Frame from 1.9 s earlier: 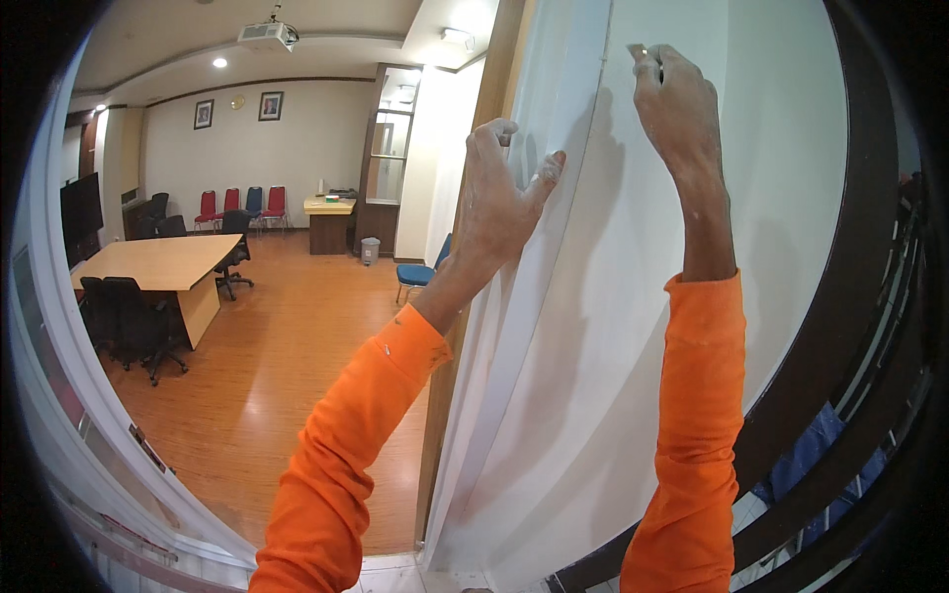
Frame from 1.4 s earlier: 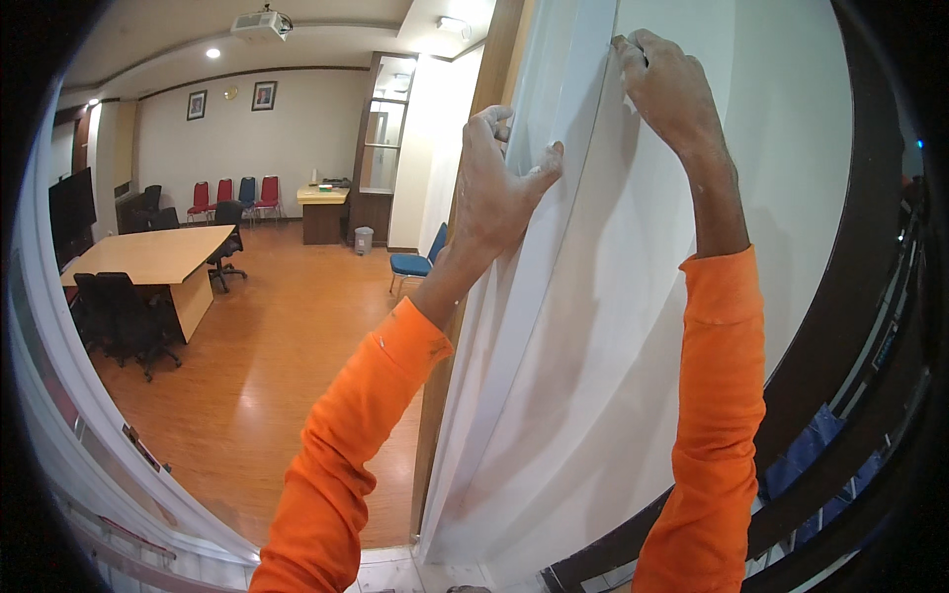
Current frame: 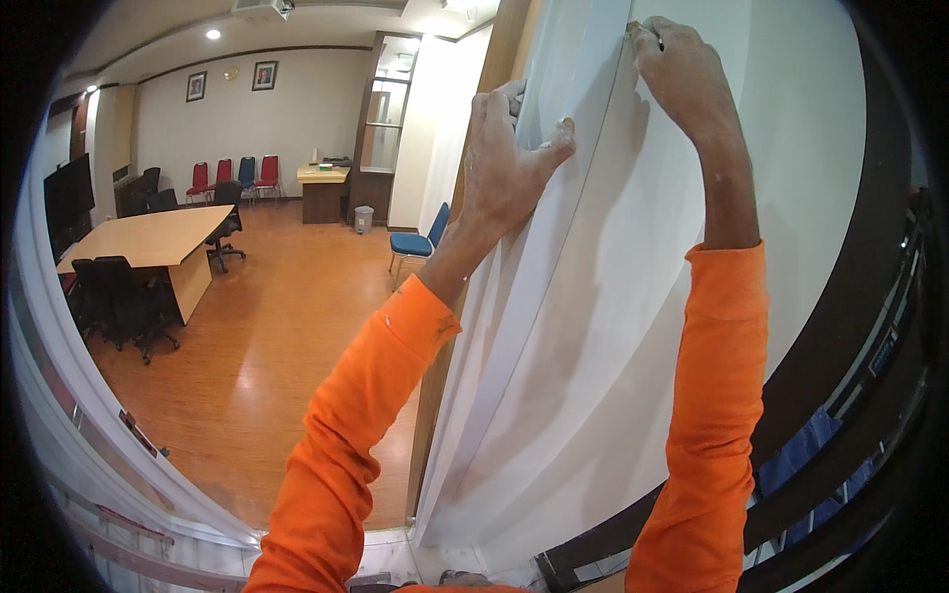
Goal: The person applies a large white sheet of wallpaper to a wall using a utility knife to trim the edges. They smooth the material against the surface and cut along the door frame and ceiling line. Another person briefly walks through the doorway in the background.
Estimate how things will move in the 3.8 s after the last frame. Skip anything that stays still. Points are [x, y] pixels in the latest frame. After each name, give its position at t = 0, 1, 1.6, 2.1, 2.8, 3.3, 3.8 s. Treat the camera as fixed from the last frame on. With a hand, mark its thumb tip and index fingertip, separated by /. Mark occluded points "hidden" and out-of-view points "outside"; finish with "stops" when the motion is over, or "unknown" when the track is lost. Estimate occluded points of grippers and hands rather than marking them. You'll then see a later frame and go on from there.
utility knife: [645, 34] [639, 54] [629, 123] [645, 58] [633, 79] hidden hidden
left hand: [566, 132]/[522, 91] [572, 133]/[524, 91] [568, 132]/[525, 94] [573, 131]/[527, 91] [575, 129]/[527, 89] [593, 146]/[527, 103] [554, 221]/[515, 180]
right hand: [644, 34]/[646, 49] [633, 69]/[637, 71] [624, 127]/[635, 114] [645, 69]/[645, 64] [633, 98]/[628, 100] [633, 152]/[632, 122] unknown

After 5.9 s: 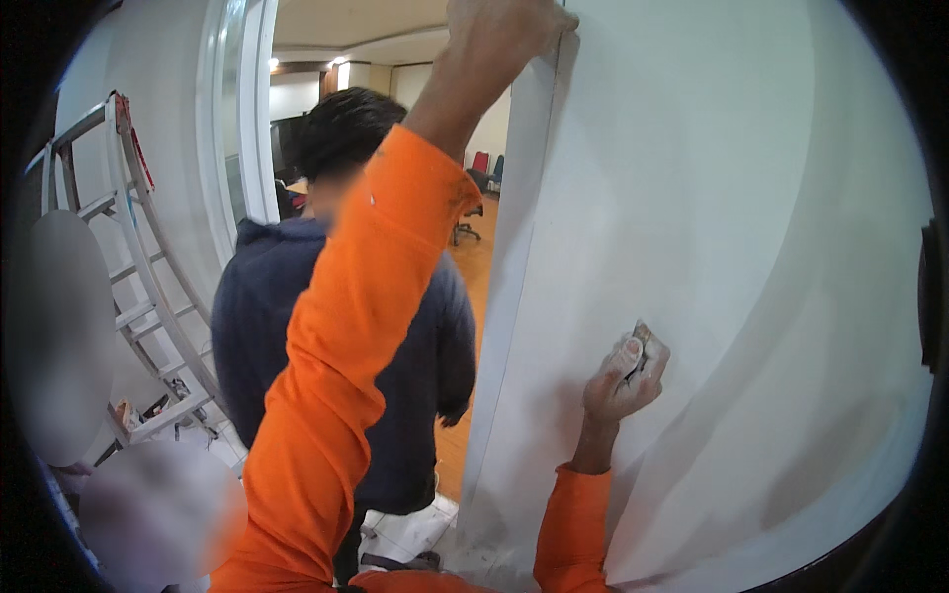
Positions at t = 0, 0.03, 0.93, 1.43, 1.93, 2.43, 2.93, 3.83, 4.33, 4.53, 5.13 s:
utility knife: [641, 342] [641, 339] [627, 62] [604, 22] [615, 13] [614, 17] [632, 18] [623, 18] [618, 30] [610, 63] [619, 20]
left hand: [558, 13]/[536, 16] [555, 10]/[533, 13] [417, 412]/[424, 399] [398, 487]/[398, 477] [394, 477]/[395, 467] [392, 482]/[392, 475] [395, 482]/[397, 474] [393, 506]/[395, 499] [411, 508]/[412, 502] [398, 506]/[404, 498] [371, 498]/[370, 496]
right hand: [637, 340]/[635, 333] [637, 339]/[634, 333] [624, 61]/[631, 71] [592, 22]/[624, 42] [601, 17]/[628, 31] [602, 16]/[634, 32] [627, 26]/[650, 36] [622, 27]/[645, 38] [619, 44]/[639, 52] [600, 85]/[624, 83] [608, 30]/[637, 50]

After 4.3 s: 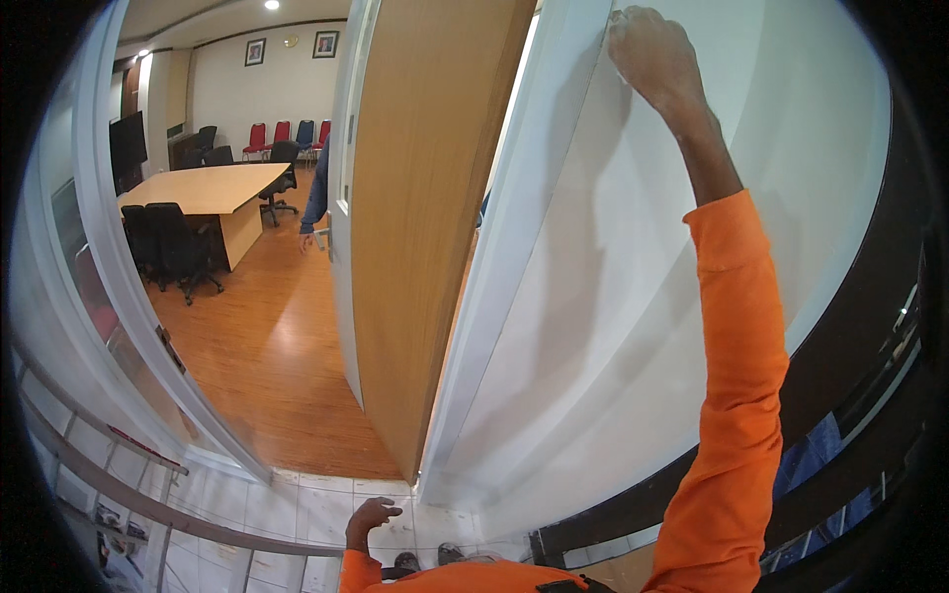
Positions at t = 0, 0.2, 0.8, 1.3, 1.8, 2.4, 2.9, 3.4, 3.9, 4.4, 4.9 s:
utility knife: [617, 16] [597, 40] [645, 20] [615, 49] [617, 52] [596, 58] [592, 54] [581, 60] [573, 49] [584, 57] [576, 47]
left hand: [402, 510]/[393, 505] [388, 516]/[383, 506] [357, 525]/[351, 523] [380, 498]/[371, 496] [407, 491]/[398, 490] [399, 474]/[388, 475] [423, 469]/[414, 472] [402, 467]/[391, 470] [418, 459]/[407, 459] [418, 462]/[406, 465] [410, 457]/[401, 461]
right hand: [619, 30]/[624, 37] [591, 58]/[599, 57] [640, 28]/[643, 44] [610, 57]/[619, 61] [614, 53]/[620, 60] [593, 68]/[597, 65] [591, 66]/[597, 63] [579, 72]/[582, 65] [570, 56]/[577, 55] [585, 59]/[587, 61] [580, 49]/[581, 49]

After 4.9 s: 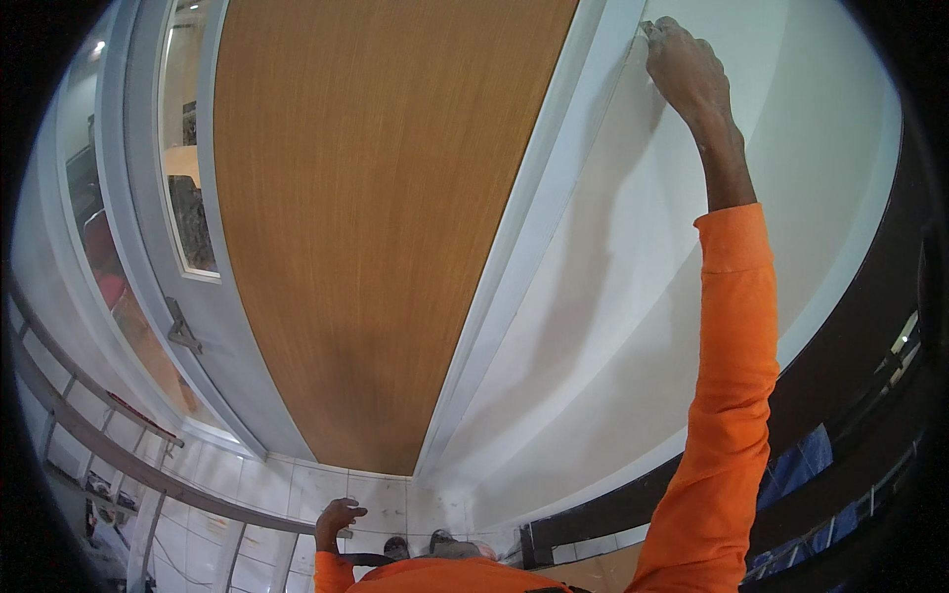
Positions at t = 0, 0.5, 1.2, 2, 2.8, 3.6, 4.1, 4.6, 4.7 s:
utility knife: [651, 30] [656, 35] [647, 33] [635, 30] [655, 46] [631, 40] [632, 39] [636, 64] [629, 85]
left hand: [365, 512]/[358, 509] [383, 506]/[375, 499] [387, 489]/[380, 484] [356, 495]/[350, 490] [374, 495]/[368, 488] [372, 493]/[366, 490] [376, 486]/[370, 481] [389, 489]/[383, 485] [388, 492]/[381, 487]
right hand: [658, 34]/[661, 34] [659, 38]/[660, 35] [648, 36]/[655, 32] [637, 32]/[642, 42] [645, 44]/[659, 50] [635, 54]/[634, 52] [632, 39]/[641, 45] [634, 77]/[641, 77] [628, 98]/[635, 91]

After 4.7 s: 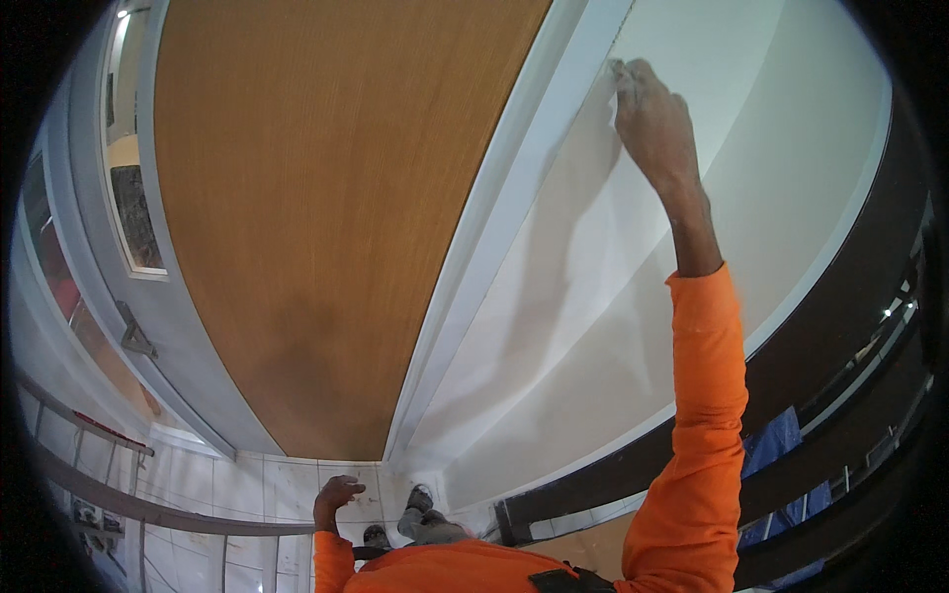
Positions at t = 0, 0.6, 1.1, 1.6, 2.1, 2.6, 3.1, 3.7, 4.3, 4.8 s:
utility knife: [621, 68] [643, 29] [629, 53] [740, 130] [750, 186] [738, 167] [678, 123] [644, 119] [675, 128] [671, 129]
left hand: [365, 489]/[356, 484] [359, 503]/[350, 499] [366, 495]/[358, 491] [369, 364]/[368, 342] [718, 29]/outside [692, 52]/[674, 27] [619, 26]/[611, 1] [567, 30]/[571, 20] [622, 51]/[618, 18] [621, 49]/[618, 17]
right hand: [620, 81]/[625, 75] [637, 37]/[641, 35] [627, 67]/[627, 56] [740, 134]/[722, 132] [736, 189]/[740, 172] [720, 170]/[732, 160] [661, 123]/[677, 116] [634, 122]/[641, 108] [666, 132]/[672, 118] [665, 134]/[666, 119]

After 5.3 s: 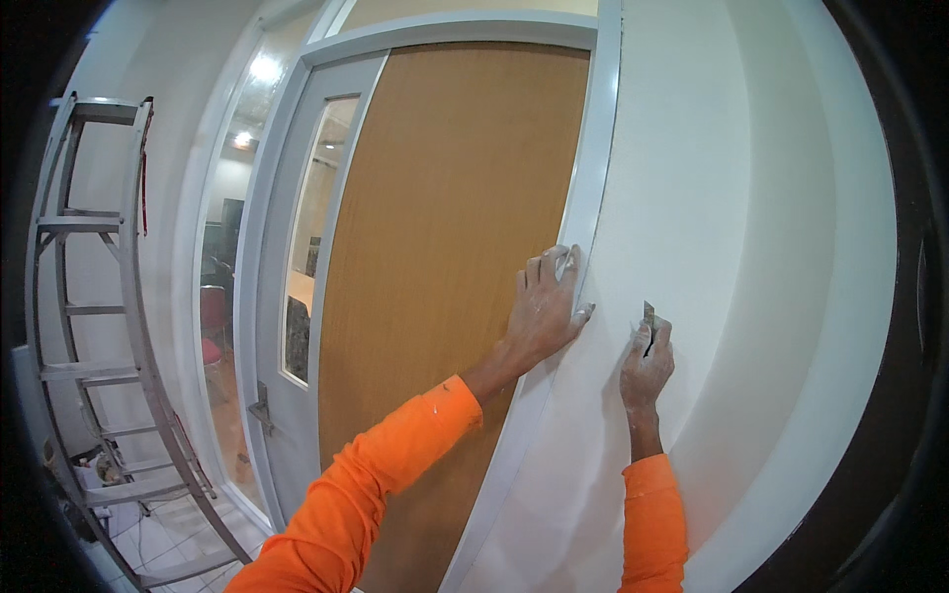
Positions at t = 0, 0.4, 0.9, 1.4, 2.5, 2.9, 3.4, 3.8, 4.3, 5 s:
utility knife: [649, 326] [640, 311] [613, 269] [614, 264] [613, 264] [612, 265] [606, 295] [611, 274] [599, 322] [607, 289]
left hand: [588, 305]/[575, 257] [537, 459]/[538, 442] outside outside outside outside outside outside stops
right hand: [645, 329]/[647, 318] [638, 311]/[638, 308] [610, 274]/[619, 277] [611, 270]/[621, 270] [608, 273]/[618, 278] [609, 270]/[619, 276] [602, 300]/[611, 301] [606, 280]/[615, 285] [599, 322]/[606, 324] [601, 297]/[610, 298]

